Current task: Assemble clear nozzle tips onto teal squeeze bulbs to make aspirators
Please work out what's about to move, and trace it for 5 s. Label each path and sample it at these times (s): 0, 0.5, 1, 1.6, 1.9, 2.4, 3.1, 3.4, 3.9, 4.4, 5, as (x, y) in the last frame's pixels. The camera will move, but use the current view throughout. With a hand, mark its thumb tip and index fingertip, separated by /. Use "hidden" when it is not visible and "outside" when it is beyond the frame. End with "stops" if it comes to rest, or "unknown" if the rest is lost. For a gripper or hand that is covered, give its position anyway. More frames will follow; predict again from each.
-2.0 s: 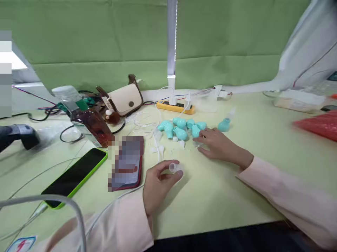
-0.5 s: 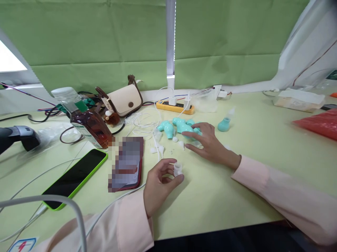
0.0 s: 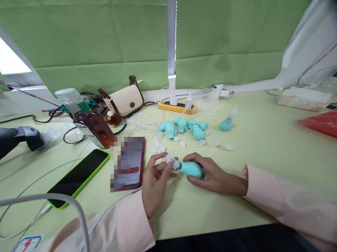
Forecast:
teal squeeze bulb: (192, 169) (187, 176) (186, 178) (191, 176) (193, 182) (190, 193) (191, 190) (188, 195) (188, 190) (188, 186) (187, 187)
clear plastic connector tube: (172, 162) (172, 163) (171, 162) (176, 166) (175, 180) (174, 191) (170, 187) (168, 193) (169, 198) (165, 188) (166, 191)
left hand: (173, 162)/(168, 155) (174, 163)/(171, 154) (176, 165)/(169, 155) (180, 173)/(173, 157) (179, 169)/(175, 176) (170, 178)/(173, 179) (178, 177)/(167, 194) (171, 178)/(168, 199) (172, 185)/(172, 204) (169, 176)/(169, 197) (170, 178)/(169, 201)
right hand: (189, 178)/(184, 163) (185, 184)/(183, 173) (184, 177)/(182, 175) (185, 180)/(184, 170) (187, 185)/(187, 179) (183, 199)/(180, 191) (184, 194)/(181, 188) (183, 195)/(177, 187) (179, 210)/(176, 202) (180, 199)/(175, 183) (177, 201)/(178, 197)

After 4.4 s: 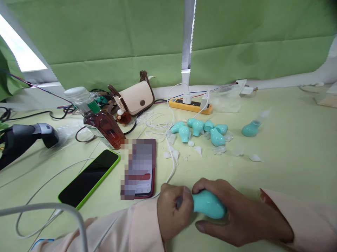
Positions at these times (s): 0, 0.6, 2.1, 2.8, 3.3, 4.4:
teal squeeze bulb: (209, 204) (208, 207) (206, 187) (199, 182) (194, 192) (187, 194)
clear plastic connector tube: (181, 203) (182, 206) (184, 189) (186, 172) (182, 170) (206, 186)
left hand: (186, 189)/(185, 214) (186, 191)/(185, 218) (197, 194)/(190, 186) (191, 181)/(195, 176) (184, 173)/(189, 169) (203, 197)/(200, 193)
right hand: (200, 220)/(192, 197) (197, 224)/(196, 215) (202, 197)/(204, 183) (219, 139)/(220, 134) (218, 139)/(218, 134) (210, 195)/(203, 193)

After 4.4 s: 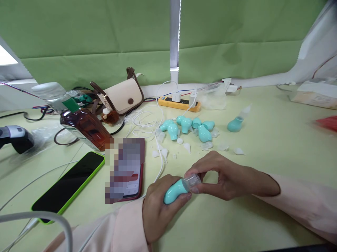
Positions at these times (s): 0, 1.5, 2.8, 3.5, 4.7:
teal squeeze bulb: (175, 192) (167, 187) (170, 193) (168, 188) (228, 120)
clear plastic connector tube: (192, 182) (183, 176) (185, 185) (183, 179) (234, 108)
translucent white nozzle tip: (187, 147) (186, 147) (195, 181) (193, 174) (236, 101)
left hand: (190, 194)/(188, 189) (179, 179)/(176, 186) (188, 192)/(184, 191) (185, 186)/(182, 182) (180, 181)/(185, 183)
right hand: (195, 191)/(189, 190) (191, 153)/(186, 154) (203, 185)/(190, 181) (197, 181)/(186, 172) (236, 97)/(238, 97)

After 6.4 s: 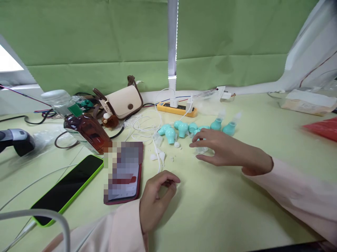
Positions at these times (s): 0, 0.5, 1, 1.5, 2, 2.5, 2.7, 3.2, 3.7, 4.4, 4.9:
clear plastic connector tube: (202, 150) (199, 150) (179, 174) (178, 181) (178, 182) (176, 176) (175, 175) (175, 175) (176, 177) stops
left hand: (176, 184)/(181, 186) (176, 183)/(181, 186) (179, 184)/(176, 168) (176, 185)/(180, 178) (177, 185)/(181, 179) (177, 179)/(176, 173) (176, 177)/(175, 170) (175, 177)/(176, 170) (176, 177)/(177, 173) stops
right hand: (200, 155)/(193, 150) (204, 151)/(199, 154) (184, 175)/(178, 165) (184, 159)/(175, 156) (179, 164)/(174, 165) (183, 167)/(178, 165) (183, 174)/(177, 173) (181, 178)/(177, 173) (181, 180)/(177, 174) stops

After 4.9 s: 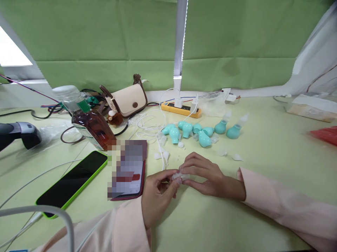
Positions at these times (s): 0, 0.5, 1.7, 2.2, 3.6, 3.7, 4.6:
clear plastic connector tube: (180, 177) (179, 176) (179, 179) (178, 180) (176, 181) (176, 181) (173, 180)
teal squeeze bulb: (205, 140) (205, 140) (195, 158) (194, 164) (194, 169) (194, 169) (191, 170)
left hand: (182, 179)/(182, 174) (181, 179)/(180, 173) (179, 182)/(182, 173) (183, 184)/(184, 179) (183, 183)/(183, 182) stops
right hand: (185, 181)/(182, 175) (189, 188)/(182, 167) (199, 165)/(187, 154) (199, 165)/(188, 161) (197, 182)/(189, 167) (197, 182)/(188, 167) (194, 187)/(188, 168)

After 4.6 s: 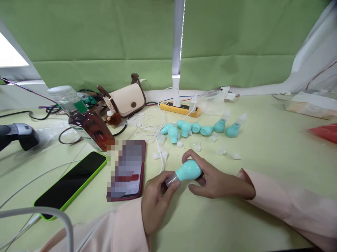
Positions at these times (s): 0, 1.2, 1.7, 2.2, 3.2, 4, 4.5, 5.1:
clear plastic connector tube: (172, 180) (171, 177) (173, 174) (180, 181) (184, 189) (182, 190) (180, 187) (178, 184)
teal squeeze bulb: (190, 170) (174, 187) (170, 185) (167, 192) (169, 196) (168, 201) (167, 197) (165, 195)
translucent white nozzle tip: (236, 155) hidden (236, 156) (247, 151) (194, 187) (191, 189) (191, 183) (187, 180)
left hand: (179, 182)/(181, 182) (177, 182)/(180, 173) (179, 178)/(180, 175) (180, 186)/(175, 185) (189, 195)/(187, 189) (185, 197)/(189, 189) (187, 195)/(187, 187) (182, 190)/(180, 176)
right hand: (193, 187)/(186, 168) (206, 150)/(202, 146) (241, 154)/(242, 146) (248, 157)/(243, 150) (204, 195)/(202, 198) (200, 199)/(198, 197) (196, 192)/(184, 180) (191, 180)/(191, 187)

